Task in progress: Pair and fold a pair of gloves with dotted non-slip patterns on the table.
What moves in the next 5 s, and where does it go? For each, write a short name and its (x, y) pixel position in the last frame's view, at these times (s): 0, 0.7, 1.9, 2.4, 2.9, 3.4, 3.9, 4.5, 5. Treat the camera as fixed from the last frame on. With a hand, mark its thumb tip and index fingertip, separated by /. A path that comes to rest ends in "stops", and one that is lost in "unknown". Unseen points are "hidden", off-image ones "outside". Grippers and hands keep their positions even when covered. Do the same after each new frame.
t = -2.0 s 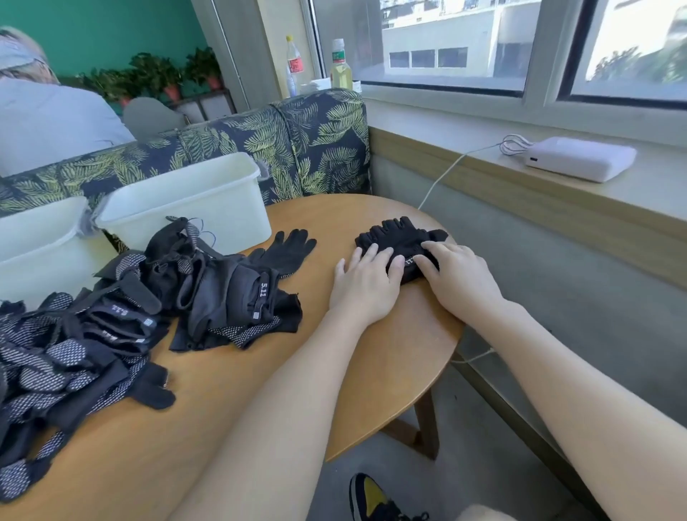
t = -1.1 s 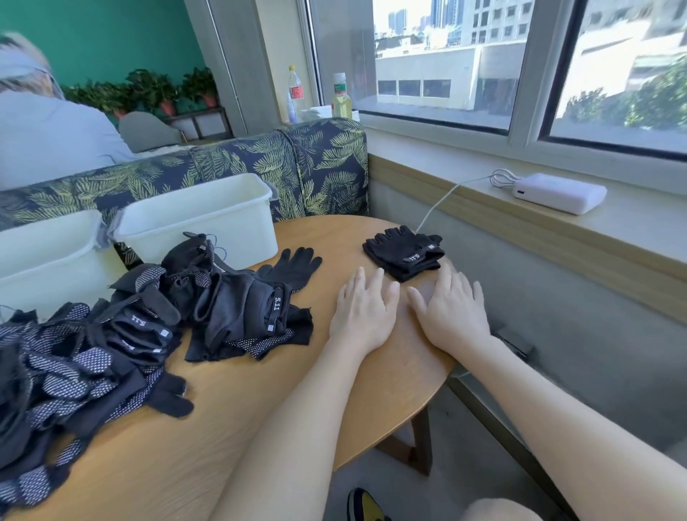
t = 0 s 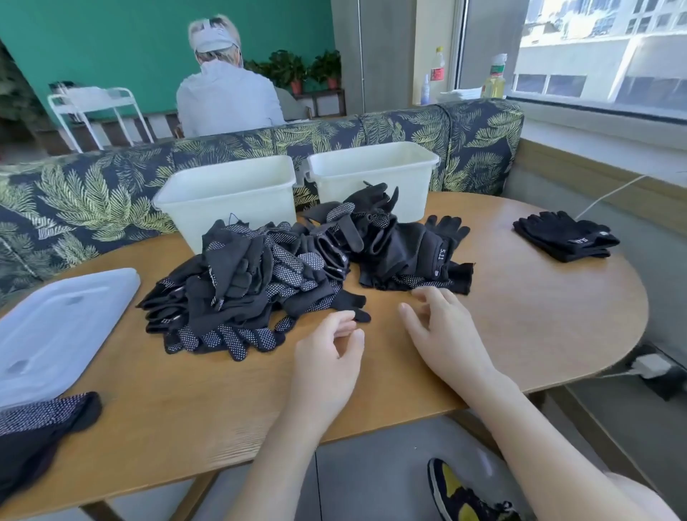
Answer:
black dotted non-slip glove: (327, 300) (324, 302) (360, 326) (367, 344) (378, 352) (383, 354) (383, 356) (373, 357) (366, 358)
left hand: (358, 331)/(358, 312) (332, 329)/(328, 297) (342, 329)/(346, 324) (340, 332)/(347, 325) (366, 344)/(370, 345) (375, 345)/(379, 326) (375, 351)/(373, 315) (359, 354)/(361, 318) (336, 360)/(338, 346)
right hand: (403, 306)/(411, 293) (361, 293)/(356, 299) (367, 323)/(365, 303) (380, 349)/(382, 320) (400, 321)/(384, 329) (387, 309)/(382, 317) (378, 339)/(377, 324) (367, 345)/(364, 337) (373, 347)/(367, 335)

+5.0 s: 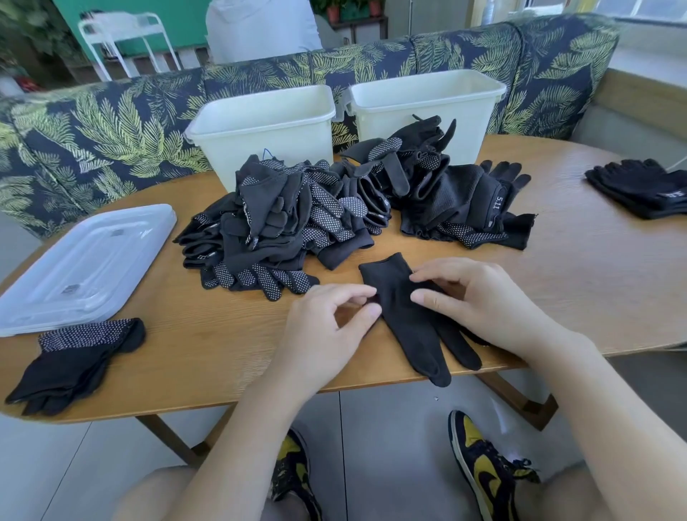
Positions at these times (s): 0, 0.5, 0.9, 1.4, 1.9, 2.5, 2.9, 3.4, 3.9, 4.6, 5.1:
black dotted non-slip glove: (330, 214) (330, 214) (330, 214) (330, 214) (330, 214) (330, 214) (326, 200) (321, 198) (310, 204) (352, 226) (409, 247)
left hand: (377, 307)/(380, 292) (376, 316)/(377, 289) (370, 311)/(375, 289) (408, 330)/(403, 313) (416, 374)/(421, 363) (350, 279)/(353, 278) (311, 239)/(318, 236) (304, 226)/(279, 195) (271, 192)/(286, 182) (348, 221)/(338, 184) (405, 250)/(409, 202)
right hand: (417, 296)/(411, 284) (410, 304)/(407, 287) (411, 304)/(407, 287) (423, 317)/(415, 298) (440, 347)/(428, 324) (378, 245)/(380, 231) (324, 203)/(332, 186) (324, 170)/(323, 172) (328, 187)/(334, 188) (445, 207)/(419, 221) (455, 227)/(419, 228)

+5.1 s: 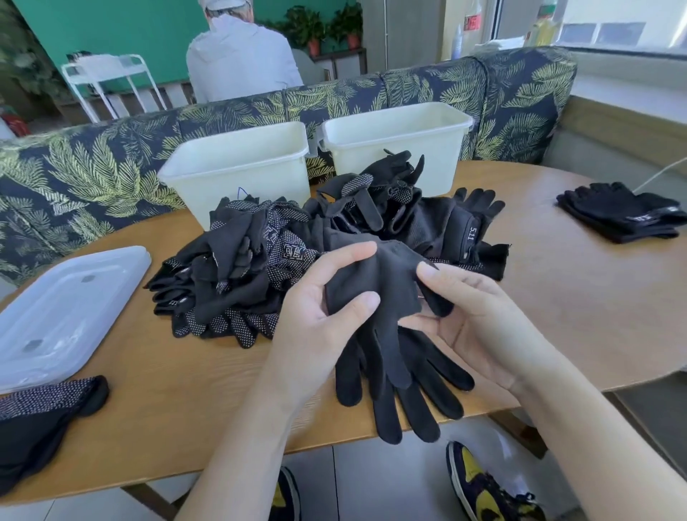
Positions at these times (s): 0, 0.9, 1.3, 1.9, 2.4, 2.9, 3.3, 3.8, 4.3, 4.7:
black dotted non-slip glove: (413, 371) (413, 371) (413, 371) (413, 371) (413, 371) (382, 392) (369, 377) (364, 283) (348, 212) (378, 264)
black dotted non-slip glove: (378, 292) (371, 309) (385, 323) (400, 365) (402, 364) (402, 367) (392, 351) (382, 252) (370, 160) (405, 232)
left hand: (373, 297)/(374, 248) (339, 266)/(346, 277) (344, 264)/(359, 267) (361, 318)/(358, 315) (357, 314)/(350, 310) (358, 315)/(359, 305) (353, 288)/(351, 275) (308, 113)/(301, 118) outside (345, 59)/outside
right hand: (423, 270)/(388, 271) (397, 278)/(383, 266) (397, 326)/(376, 312) (406, 330)/(413, 337) (370, 314)/(366, 290) (371, 313)/(378, 304) (383, 288)/(384, 285) (395, 95)/(382, 99) outside (392, 94)/(385, 41)

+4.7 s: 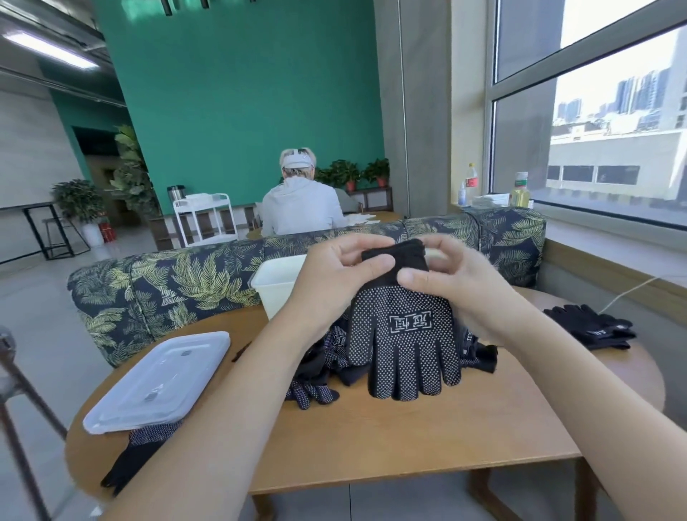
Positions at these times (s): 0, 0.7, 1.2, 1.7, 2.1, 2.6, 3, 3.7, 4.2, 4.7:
black dotted non-slip glove: (399, 333) (408, 422) (403, 415) (408, 420) (416, 445) (418, 440) (414, 447) (411, 439) (330, 437) (165, 451)
black dotted non-slip glove: (408, 321) (413, 416) (408, 407) (412, 413) (419, 427) (422, 432) (417, 438) (411, 430) (331, 427) (169, 439)
left hand: (388, 263)/(392, 246) (390, 368)/(396, 355) (393, 372)/(398, 360) (398, 385)/(404, 371) (406, 430)/(408, 415) (427, 466)/(421, 457) (399, 430)/(400, 403) (394, 428)/(395, 393) (315, 418)/(302, 384) (150, 429)/(137, 399)
right hand: (403, 280)/(402, 253) (413, 427)/(422, 395) (408, 452)/(394, 424) (413, 472)/(412, 428) (443, 469)/(436, 440) (457, 442)/(451, 430) (415, 416)/(422, 384) (412, 420)/(420, 408) (339, 419)/(338, 407) (181, 425)/(186, 420)

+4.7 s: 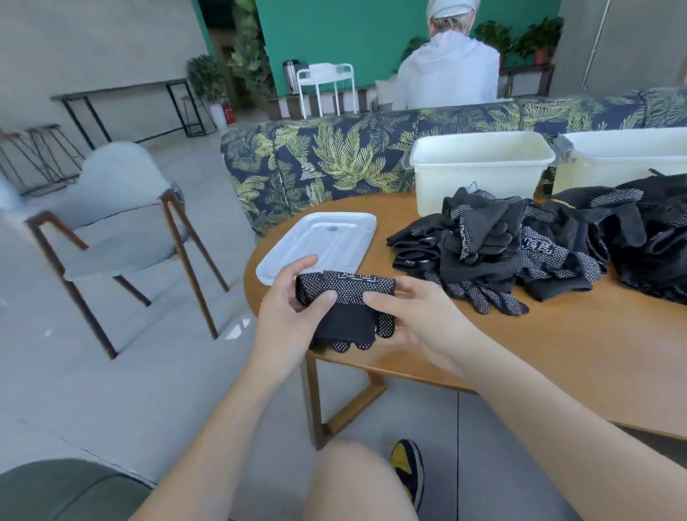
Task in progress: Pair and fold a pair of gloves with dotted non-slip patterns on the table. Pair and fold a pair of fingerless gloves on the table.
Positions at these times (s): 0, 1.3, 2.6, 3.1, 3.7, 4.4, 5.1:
black dotted non-slip glove: (347, 319) (323, 318) (314, 320) stops
black dotted non-slip glove: (347, 308) (323, 309) (313, 312) stops
black fingerless glove: (556, 286) (556, 286) (556, 286) (557, 281) (572, 268) (597, 231) (647, 303)
black dotted non-slip glove: (551, 256) (551, 256) (551, 256) (548, 253) (558, 246) (569, 213) (590, 267)
left hand: (335, 294)/(320, 262) (308, 294)/(295, 270) (508, 321)/(508, 296) (563, 309)/(557, 285) (572, 294)/(566, 267) (591, 271)/(579, 229) (627, 322)/(637, 296)
right hand: (367, 298)/(367, 294) (338, 297)/(361, 287) (564, 313)/(558, 311) (606, 297)/(604, 301) (616, 297)/(611, 301) (648, 280)/(627, 283) outside/(667, 285)

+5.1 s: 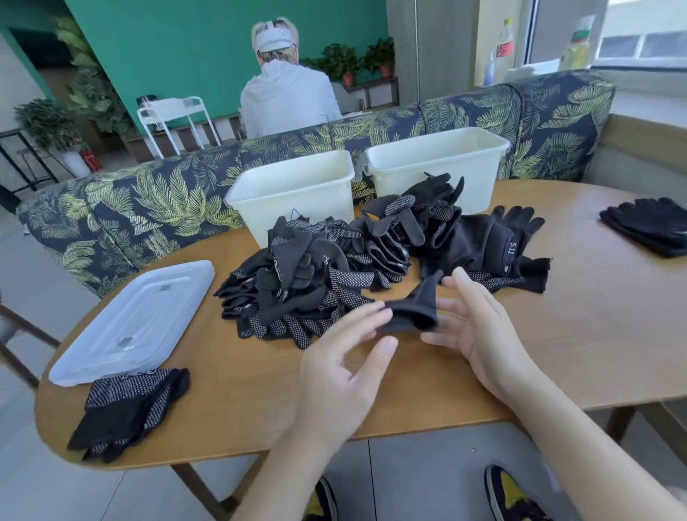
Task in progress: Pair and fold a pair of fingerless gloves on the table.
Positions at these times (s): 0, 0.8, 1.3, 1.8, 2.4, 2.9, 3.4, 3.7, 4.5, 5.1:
black fingerless glove: (406, 312) (412, 378) (409, 378) (402, 374) (410, 379) (421, 374) (422, 361) (415, 363) stops
black dotted non-slip glove: (349, 292) (368, 319) (365, 320) (359, 279) (363, 296) (363, 296) (363, 296) (363, 296) hidden hidden
black fingerless glove: (484, 245) (484, 245) (484, 245) (484, 245) (484, 245) (484, 245) (483, 243) (467, 250) (398, 290) (382, 294)
left hand: (387, 338)/(389, 311) (380, 353)/(380, 337) (385, 361)/(358, 319) (393, 379)/(348, 313) (421, 387)/(405, 339) (425, 368)/(408, 328) (414, 307)/(411, 299) (413, 303)/(410, 285) (385, 302)/(361, 258) (362, 305)/(343, 265)
right hand: (447, 270)/(434, 282) (413, 330)/(421, 332) (371, 339)/(374, 310) (371, 281)/(370, 268) (415, 339)/(417, 328) (446, 319)/(442, 311) (489, 258)/(478, 256) (470, 263)/(463, 248) (426, 326)/(416, 319) (456, 304)/(449, 312)

